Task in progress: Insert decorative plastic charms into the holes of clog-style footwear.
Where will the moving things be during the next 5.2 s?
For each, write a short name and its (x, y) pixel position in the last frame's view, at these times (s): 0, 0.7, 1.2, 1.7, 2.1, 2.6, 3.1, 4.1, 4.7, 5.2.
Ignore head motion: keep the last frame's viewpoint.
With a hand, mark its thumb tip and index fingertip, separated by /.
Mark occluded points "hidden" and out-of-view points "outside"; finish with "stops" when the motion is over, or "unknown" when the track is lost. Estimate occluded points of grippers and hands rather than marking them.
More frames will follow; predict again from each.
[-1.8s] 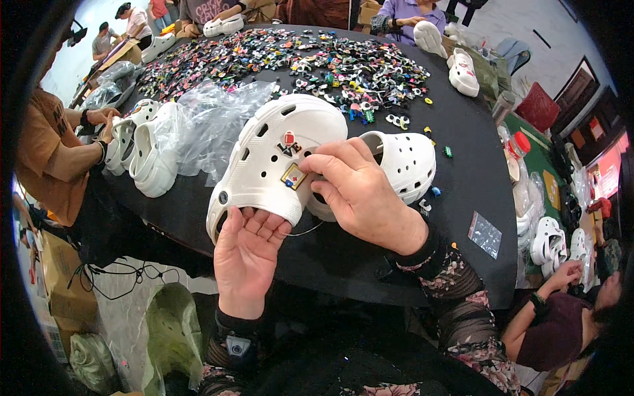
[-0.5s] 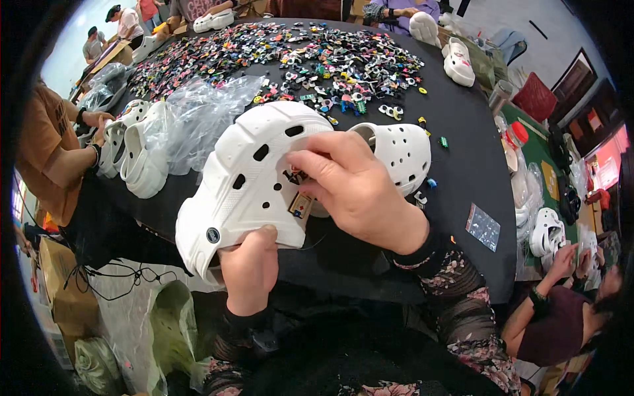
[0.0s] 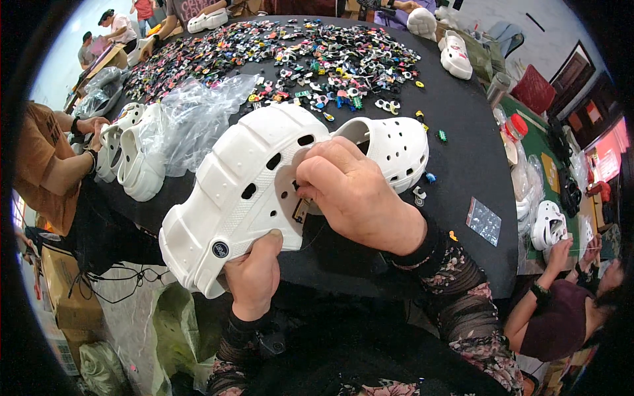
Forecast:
white clog: (243, 193) (245, 184) (245, 182) (245, 182) (246, 184) (247, 186) (246, 188) (224, 170) (230, 167) (240, 176)
red and black LOVE charm: (297, 184) (299, 170) (306, 160) (301, 170) (293, 181) hidden hidden hidden hidden hidden
yellow-framed rectangular charm: (301, 211) (276, 196) (270, 191) (270, 186) (275, 189) (281, 208) (297, 224) (324, 250) (320, 244) (318, 239)
black and white script lettering charm: hidden (302, 187) (294, 177) (292, 175) hidden hidden hidden (265, 146) (263, 149) (277, 181)
left hand: (275, 235)/(255, 201) (237, 210)/(232, 179) (228, 202)/(234, 179) (232, 202)/(232, 176) (241, 209)/(235, 176) (251, 218)/(237, 187) (249, 216)/(235, 188) (206, 183)/(209, 165) (202, 181)/(213, 161) (204, 202)/(218, 175)
right hand: (316, 187)/(310, 177) (305, 176)/(306, 159) (315, 160)/(309, 151) (310, 171)/(300, 161) (302, 186)/(285, 171) (302, 207)/(279, 194) (299, 221)/(294, 207) (334, 248)/(324, 240) (328, 237)/(326, 233) (302, 193)/(293, 174)

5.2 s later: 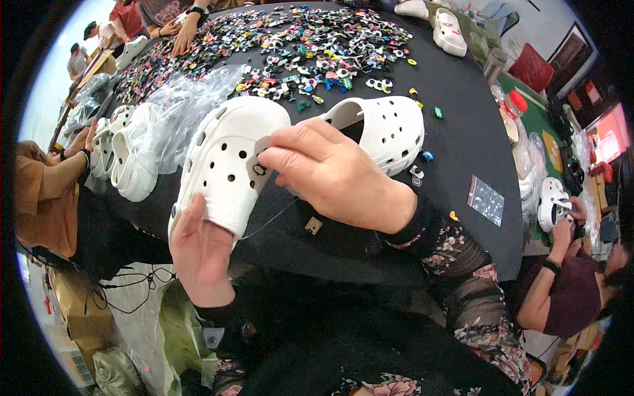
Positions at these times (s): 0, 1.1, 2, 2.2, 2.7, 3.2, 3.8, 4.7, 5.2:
white clog: (228, 166) (208, 169) (228, 193) (226, 200) (226, 202) (228, 199) (229, 182) (231, 183) (233, 186)
black and white script lettering charm: (261, 167) hidden (269, 179) (269, 183) (280, 178) stops
left hand: (193, 195)/(207, 167) (177, 215)/(189, 194) (226, 232)/(217, 192) (230, 238)/(220, 199) (238, 240)/(226, 200) (228, 234)/(219, 190) (196, 212)/(211, 187) (201, 216)/(217, 188) (205, 221)/(220, 192)
right hand: (288, 178)/(277, 158) (265, 204)/(271, 188) (292, 174)/(282, 170) (298, 182)/(280, 177) (300, 172)/(287, 168) (297, 169)/(287, 162) (292, 174)/(283, 167) (289, 177)/(279, 165) (292, 175)/(278, 168)

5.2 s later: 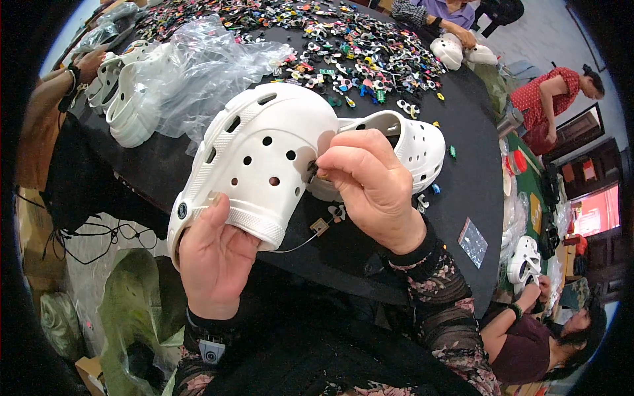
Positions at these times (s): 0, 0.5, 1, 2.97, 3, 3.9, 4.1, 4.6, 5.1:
white clog: (256, 163) (254, 168) (254, 159) (251, 155) (250, 155) (243, 169) stops
yellow-framed rectangular charm: (319, 227) (319, 227) (319, 227) (316, 239) (315, 246) (287, 160) (278, 161) (275, 173) (272, 173)
black and white script lettering charm: (314, 168) (311, 182) (310, 162) (312, 148) (311, 148) hidden hidden hidden hidden
left hand: (215, 194)/(235, 165) (221, 201)/(237, 168) (218, 182)/(228, 155) (222, 169)/(239, 144) (221, 169)/(238, 144) (214, 188)/(229, 159) (216, 185)/(231, 158) (218, 190)/(236, 158) (222, 193)/(238, 162)
right hand: (327, 172)/(321, 161) (334, 180)/(324, 167) (344, 156)/(341, 146) (330, 243)/(329, 234) (328, 251)/(328, 241) (300, 171)/(302, 161) (300, 171)/(300, 158) (307, 180)/(286, 169) (295, 186)/(284, 163)

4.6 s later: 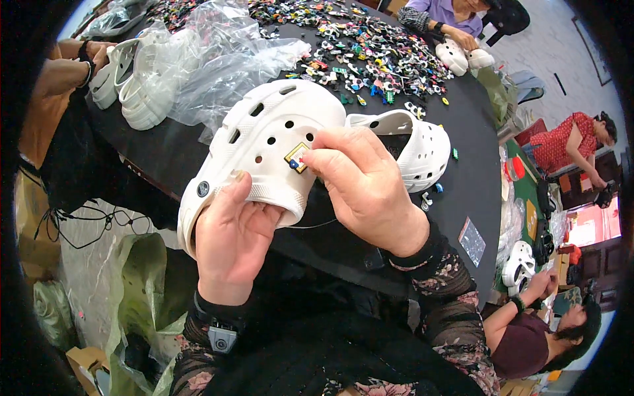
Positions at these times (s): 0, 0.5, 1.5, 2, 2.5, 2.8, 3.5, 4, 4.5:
left hand: (239, 171)/(255, 144) (242, 175)/(257, 148) (244, 174)/(260, 152) (249, 176)/(263, 154) (249, 181)/(263, 156) (242, 174)/(255, 151) (245, 177)/(258, 154) (242, 168)/(253, 146) (242, 175)/(253, 152)
right hand: (327, 167)/(312, 153) (317, 172)/(310, 148) (320, 170)/(314, 151) (335, 183)/(312, 159) (329, 183)/(310, 167) (353, 160)/(340, 142) (298, 172)/(295, 153) (350, 170)/(341, 148) (351, 218)/(354, 204)

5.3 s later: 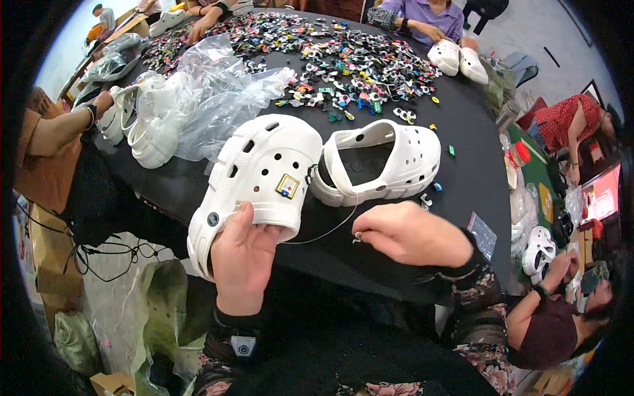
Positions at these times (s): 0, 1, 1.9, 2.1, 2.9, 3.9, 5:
white clog: (258, 183) (253, 190) (250, 192) (251, 191) (251, 193) (242, 201) (248, 182)
red and black LOVE charm: (357, 239) (310, 167) (295, 176) (291, 173) (278, 163) (275, 168) (260, 157)
yellow-framed rectangular charm: (287, 186) (292, 192) (293, 195) (292, 195) (294, 195) (288, 197) (268, 184)
black and white script lettering charm: (311, 175) (318, 180) hidden hidden hidden hidden (293, 177)
left hand: (244, 201)/(249, 178) (245, 213)/(252, 185) (247, 214)/(254, 184) (247, 215)/(256, 186) (252, 216)/(260, 191) (253, 220)/(247, 193) (227, 210)/(233, 182)
right hand: (367, 240)/(361, 232) (315, 157)/(306, 148) (314, 182)/(297, 166) (310, 181)/(295, 163) (305, 189)/(285, 161) (304, 181)/(286, 171) (363, 197)/(345, 182)

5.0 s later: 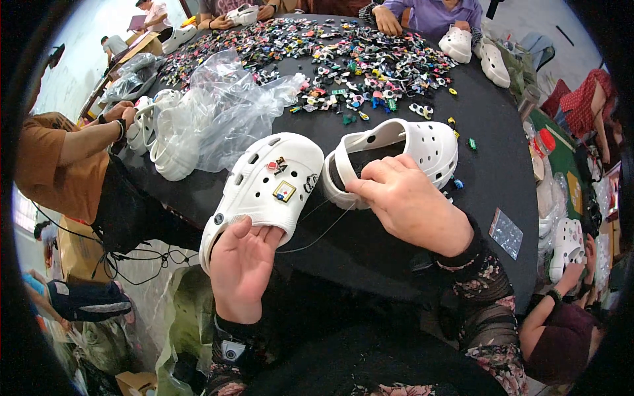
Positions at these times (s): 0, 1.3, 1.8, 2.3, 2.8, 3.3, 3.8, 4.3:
white clog: (266, 190) (281, 154) stops
red and black LOVE charm: (276, 165) (277, 121) hidden hidden hidden hidden hidden hidden
yellow-framed rectangular charm: (284, 191) (274, 133) hidden hidden hidden hidden hidden hidden
black and white script lettering charm: (310, 183) (305, 127) (306, 121) stops
black and white number 0 charm: (446, 197) (446, 197) (446, 197) (446, 197) (446, 197) (446, 196) (449, 198) (436, 208)
left hand: (245, 217)/(252, 190) (218, 165)/(249, 153) (276, 222)/(258, 180) (340, 243)/(332, 183) (374, 246)/(404, 197) (423, 229)/(443, 208) (440, 204)/(444, 192) (429, 205)/(429, 204)
right hand: (377, 200)/(358, 185) (382, 206)/(373, 190) (312, 300)/(295, 238) (310, 304)/(290, 231) (470, 198)/(473, 178) (445, 202)/(448, 191) (458, 194)/(451, 192) (520, 286)/(510, 274)

